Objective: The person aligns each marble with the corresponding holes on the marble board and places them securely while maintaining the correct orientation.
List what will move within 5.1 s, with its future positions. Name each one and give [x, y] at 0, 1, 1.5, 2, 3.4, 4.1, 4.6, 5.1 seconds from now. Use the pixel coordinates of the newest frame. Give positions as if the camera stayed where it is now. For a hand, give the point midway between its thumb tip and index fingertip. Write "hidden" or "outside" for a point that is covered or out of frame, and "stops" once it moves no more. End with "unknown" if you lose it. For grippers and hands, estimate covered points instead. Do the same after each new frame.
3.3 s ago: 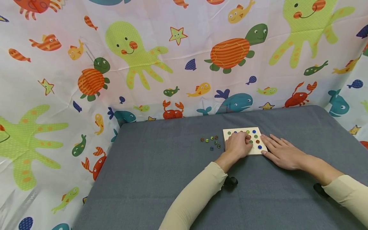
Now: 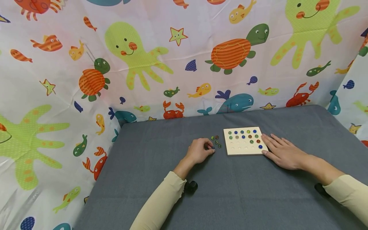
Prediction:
blue glass marble: [212, 148] [216, 148] [220, 148] [227, 147] [243, 147] [251, 148] stops
left hand: [215, 148] [218, 148] [223, 148] [229, 147] [244, 147] [252, 147] stops

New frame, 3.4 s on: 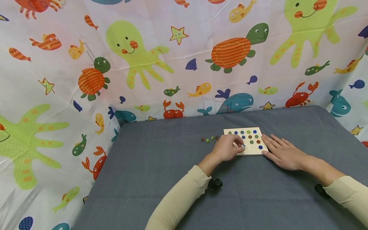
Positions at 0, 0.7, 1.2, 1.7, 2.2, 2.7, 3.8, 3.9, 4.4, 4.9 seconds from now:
blue glass marble: [243, 146] [251, 147] stops
left hand: [245, 146] [252, 147] [253, 146] [254, 147] [252, 149] [247, 149] [207, 142] [205, 141] stops

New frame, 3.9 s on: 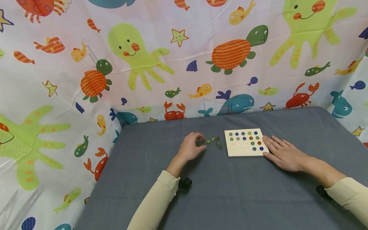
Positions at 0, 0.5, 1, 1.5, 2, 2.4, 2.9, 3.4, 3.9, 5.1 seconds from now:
red glass marble: [204, 141] [204, 141] [203, 141] [204, 141] [203, 141] [202, 141] [203, 141] [208, 140] [212, 139] [228, 141]
left hand: [206, 142] [206, 140] [206, 139] [207, 141] [205, 142] [204, 141] [206, 140] [210, 140] [214, 140] [230, 141]

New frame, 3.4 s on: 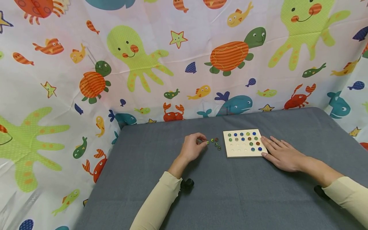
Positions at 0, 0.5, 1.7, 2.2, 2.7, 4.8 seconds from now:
red glass marble: [206, 141] [211, 140] [227, 142] [231, 143] [237, 143] [244, 144]
left hand: [209, 141] [213, 141] [229, 142] [233, 143] [239, 143] [246, 143]

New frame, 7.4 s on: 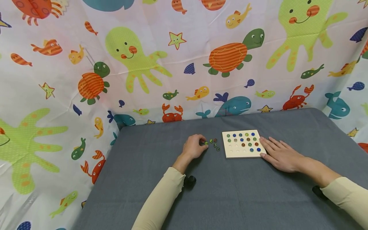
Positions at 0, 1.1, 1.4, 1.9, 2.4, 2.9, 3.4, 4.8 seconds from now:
yellow-green glass marble: [206, 143] [206, 144] [206, 144] [208, 143] [212, 143] [216, 144] [220, 145] [237, 149]
left hand: [208, 143] [209, 144] [209, 144] [210, 143] [213, 143] [218, 144] [222, 145] [239, 149]

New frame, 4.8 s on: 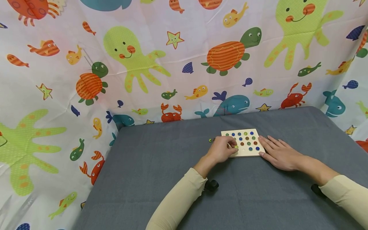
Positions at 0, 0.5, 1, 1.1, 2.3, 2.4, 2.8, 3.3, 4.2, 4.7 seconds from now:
yellow-green glass marble: [236, 147] [241, 148] stops
left hand: [238, 147] [243, 148] [244, 148] [244, 148] [229, 148] [224, 149] [211, 148] [209, 142] [213, 138] [213, 140]

